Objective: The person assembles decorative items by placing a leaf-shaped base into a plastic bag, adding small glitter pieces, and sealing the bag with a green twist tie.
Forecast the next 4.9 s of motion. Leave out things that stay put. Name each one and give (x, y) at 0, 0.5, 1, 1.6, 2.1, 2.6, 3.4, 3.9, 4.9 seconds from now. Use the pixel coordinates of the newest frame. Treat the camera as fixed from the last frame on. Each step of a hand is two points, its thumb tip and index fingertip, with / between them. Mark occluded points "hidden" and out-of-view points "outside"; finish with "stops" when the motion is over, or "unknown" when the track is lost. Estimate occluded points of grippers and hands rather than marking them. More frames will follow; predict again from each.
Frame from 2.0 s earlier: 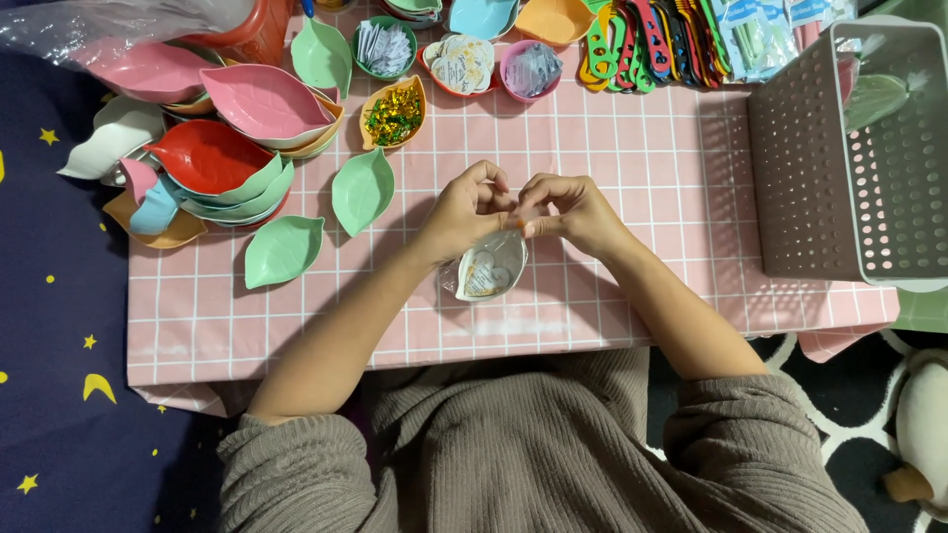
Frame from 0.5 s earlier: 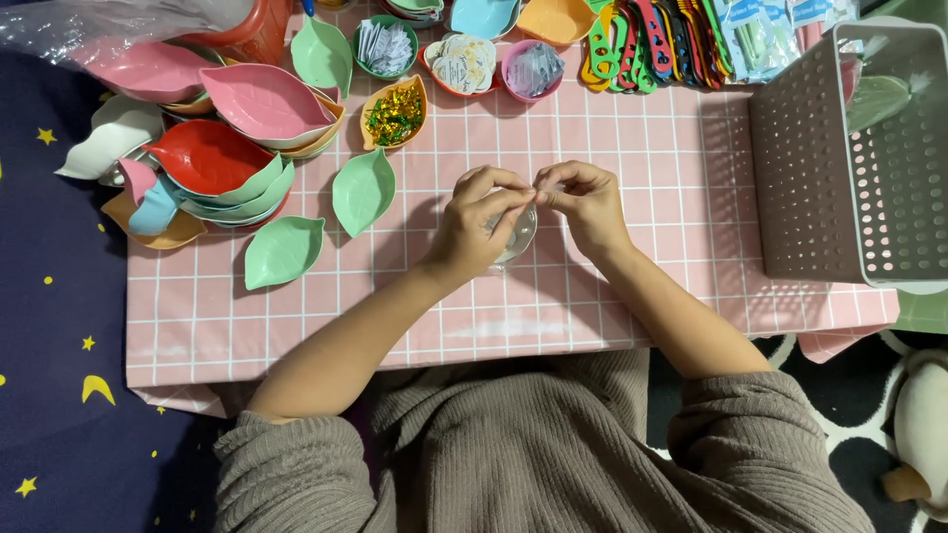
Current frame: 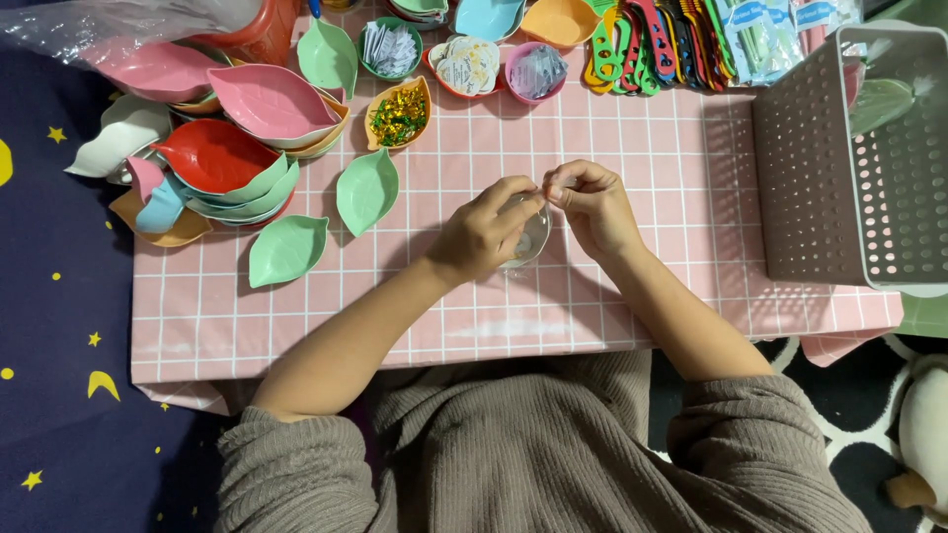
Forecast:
white leaf dish in clear bag: (527, 237) (525, 234) (524, 230) (523, 230) (521, 230) (514, 214) (775, 147) (895, 95) hidden
green twist tie: hidden hidden hidden hidden (537, 184) (532, 165) hidden hidden hidden
left hand: (526, 209)/(544, 204) (532, 204)/(544, 197) (534, 209)/(542, 203) (533, 207)/(542, 206) (521, 195)/(532, 190) (503, 177)/(515, 164) (500, 178)/(499, 149) (501, 182)/(499, 147) (501, 186)/(498, 147)
right hand: (545, 191)/(554, 183) (542, 193)/(551, 178) (542, 193)/(547, 171) (542, 194)/(557, 147) (541, 191)/(542, 151) (522, 204)/(531, 161) (805, 152)/(858, 106) (899, 114)/(925, 83) (902, 50)/(884, 38)

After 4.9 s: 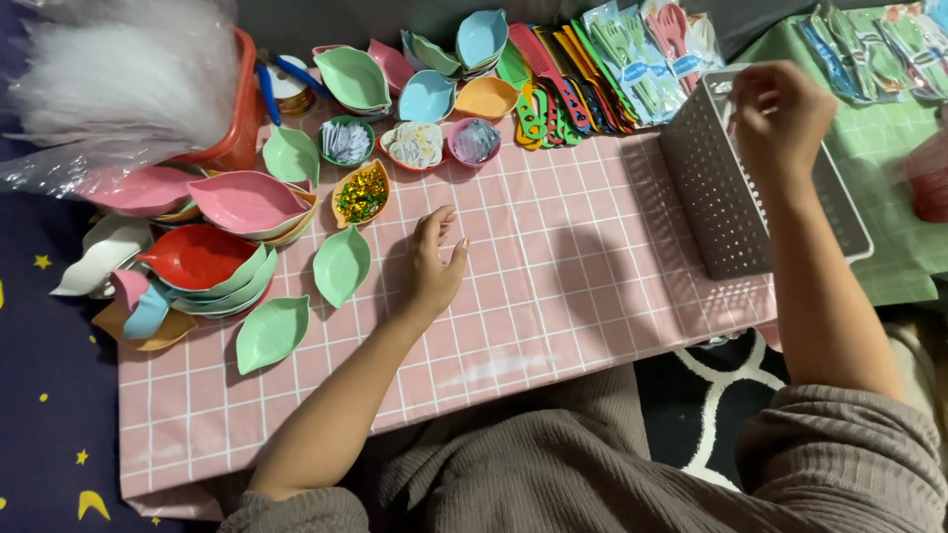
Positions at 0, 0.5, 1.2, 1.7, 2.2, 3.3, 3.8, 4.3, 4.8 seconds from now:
clear plastic bag: (74, 166) (74, 166) (74, 166) (89, 165) (59, 103) (386, 262) (439, 270) (462, 279) (483, 309)
left hand: (461, 242)/(452, 209) (449, 232)/(445, 201) (420, 249)/(421, 234) (145, 201)/(54, 174) (73, 130)/(94, 135) (386, 223)/(389, 200) (403, 219)/(410, 216) (415, 248)/(411, 224) (449, 266)/(450, 244)
right hand: (749, 87)/(732, 81) (475, 247)/(472, 208) (477, 246)/(471, 211) (481, 248)/(475, 214) (483, 250)/(475, 215) (490, 229)/(478, 221) (481, 237)/(481, 235) (490, 235)/(480, 231) (482, 253)/(472, 231)

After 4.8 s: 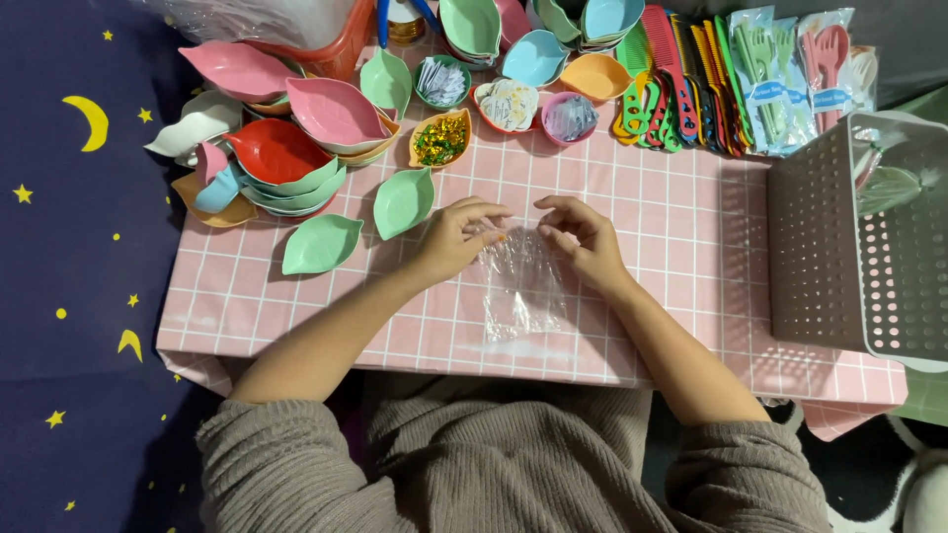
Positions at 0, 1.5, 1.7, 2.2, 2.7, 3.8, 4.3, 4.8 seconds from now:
clear plastic bag: (521, 287) (502, 294) (501, 295) (502, 298) (506, 301) (512, 294) (499, 282) (508, 290)
green leaf-shaped dish: (403, 201) (415, 196) (419, 192) (460, 206) (479, 192) (509, 213) (531, 201) (516, 220)
left hand: (503, 233)/(510, 211) (423, 186)/(409, 172) (440, 213)/(407, 160) (476, 233)/(466, 175) (451, 174)/(468, 163) (491, 201)/(498, 186) (504, 222)/(515, 210) (503, 228)/(510, 197)
right hand: (539, 230)/(537, 205) (524, 252)/(534, 264) (524, 253)/(534, 264) (523, 257)/(532, 263) (514, 273)/(525, 276) (523, 239)/(536, 205) (535, 229)/(552, 170) (534, 226)/(536, 196)

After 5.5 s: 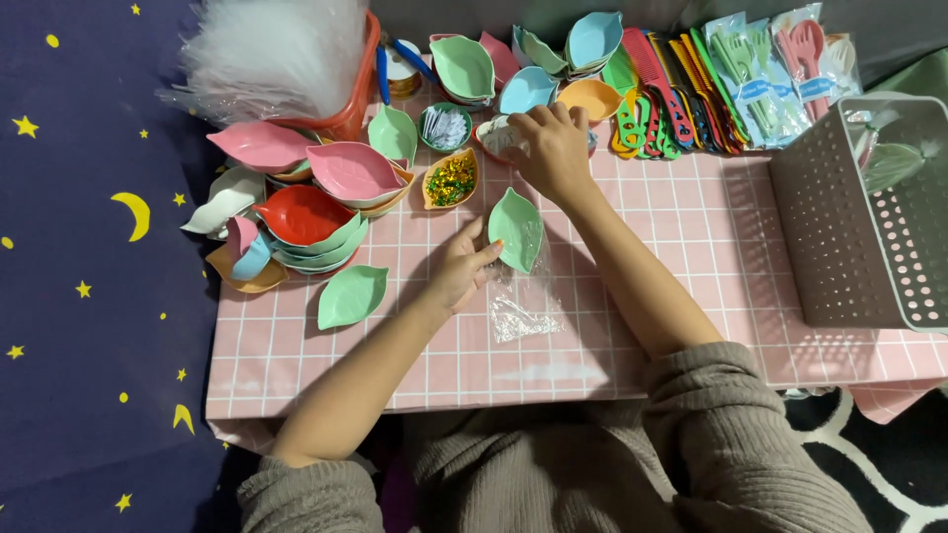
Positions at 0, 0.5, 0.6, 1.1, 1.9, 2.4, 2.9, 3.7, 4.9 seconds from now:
clear plastic bag: (521, 301) (520, 296) (518, 295) (516, 294) (524, 290) (532, 312) (530, 313) (531, 310) (572, 284)
green leaf-shaped dish: (515, 230) (512, 226) (511, 225) (507, 228) (502, 233) (519, 249) (517, 251) (514, 247) (564, 212)
heart-shaped paper tag: hidden (518, 136) (516, 137) (505, 194) (507, 244) (520, 261) (520, 263) (516, 260) (566, 221)
green twist tie: hidden hidden hidden hidden hidden hidden hidden (455, 168) (600, 220)
left hand: (503, 243)/(495, 207) (502, 242)/(496, 208) (501, 242)/(494, 207) (497, 237)/(490, 208) (494, 246)/(472, 228) (514, 255)/(497, 235) (523, 253)/(504, 241) (510, 251)/(498, 237) (561, 225)/(549, 183)
right hand: (509, 148)/(508, 123) (527, 130)/(523, 128) (528, 126)/(524, 123) (496, 184)/(482, 180) (488, 165)/(479, 156) (453, 182)/(455, 180) (456, 183)/(454, 175) (453, 167)/(452, 162) (611, 206)/(598, 200)

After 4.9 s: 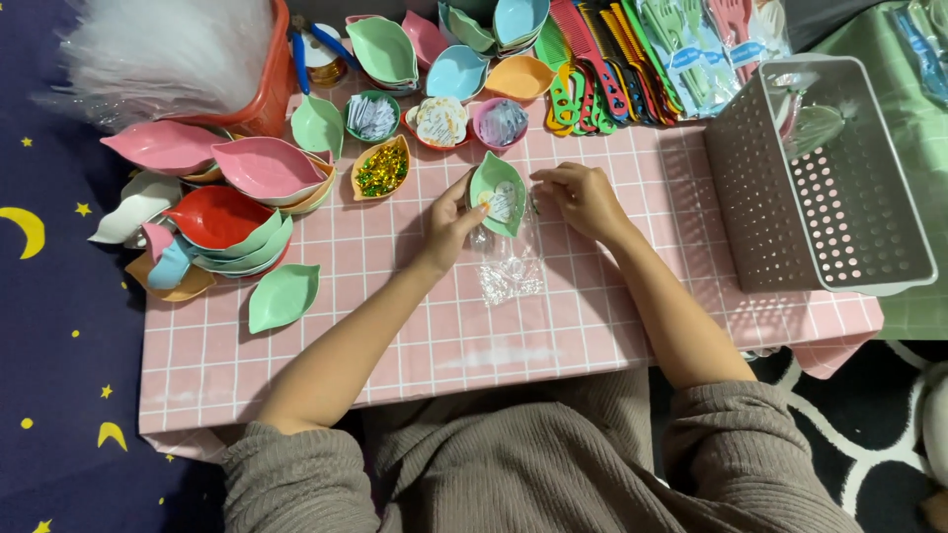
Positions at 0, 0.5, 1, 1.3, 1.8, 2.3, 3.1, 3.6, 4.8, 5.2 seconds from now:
clear plastic bag: (510, 266) (498, 290) (489, 299) (483, 302) (478, 304) (475, 300) (471, 294) (485, 277) (485, 265) (492, 271)
green leaf-shaped dish: (496, 194) (507, 226) (506, 248) (499, 254) (495, 268) (491, 265) (478, 282) (485, 273) (486, 262) (493, 269)
heart-shaped paper tag: (499, 203) (509, 232) (507, 254) (500, 257) (491, 271) (486, 268) (474, 284) (484, 273) (485, 262) (493, 269)
left hand: (493, 207)/(481, 165) (499, 225)/(494, 184) (496, 230)/(497, 212) (496, 231)/(492, 217) (497, 227)/(498, 212) (482, 215)/(481, 211) (477, 211)/(476, 208) (502, 235)/(509, 222) (492, 220)/(492, 213) (494, 223)/(497, 214)
right hand: (545, 185)/(531, 179) (525, 215)/(510, 177) (520, 229)/(512, 205) (512, 242)/(507, 205) (506, 235)/(511, 230) (503, 229)/(508, 224) (498, 241)/(508, 232) (507, 228)/(517, 223) (508, 211)/(495, 218) (501, 210)/(497, 231)

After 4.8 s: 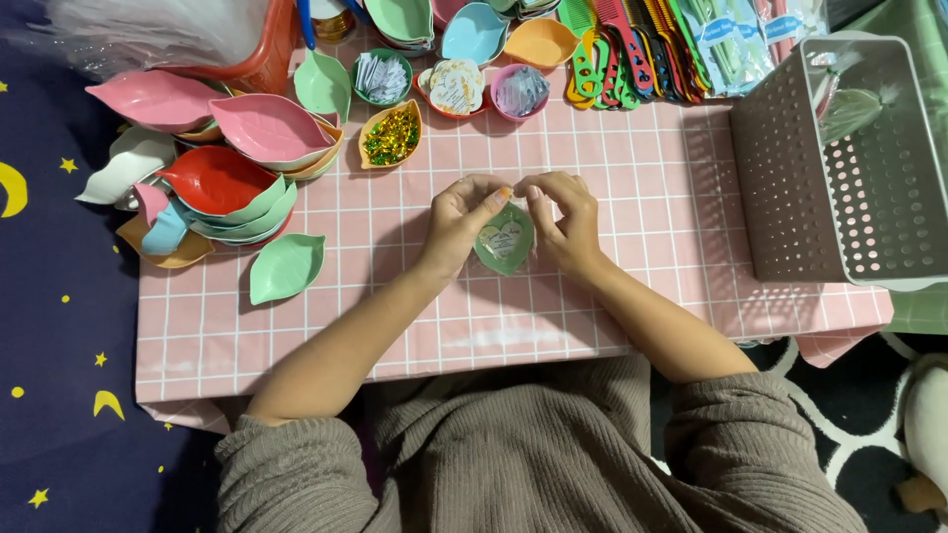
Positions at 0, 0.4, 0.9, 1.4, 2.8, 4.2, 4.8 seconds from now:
clear plastic bag: (502, 241) (508, 248) (494, 247) (502, 241) (504, 251) (506, 235) (521, 239)
green leaf-shaped dish: (504, 238) (510, 245) (494, 244) (505, 237) (507, 248) (506, 232) (523, 238)
right hand: (531, 184)/(515, 192) (522, 184)/(515, 206) (505, 199)/(489, 187) (515, 186)/(501, 188) (514, 191)/(507, 207) (514, 194)/(503, 194) (512, 207)/(518, 174)

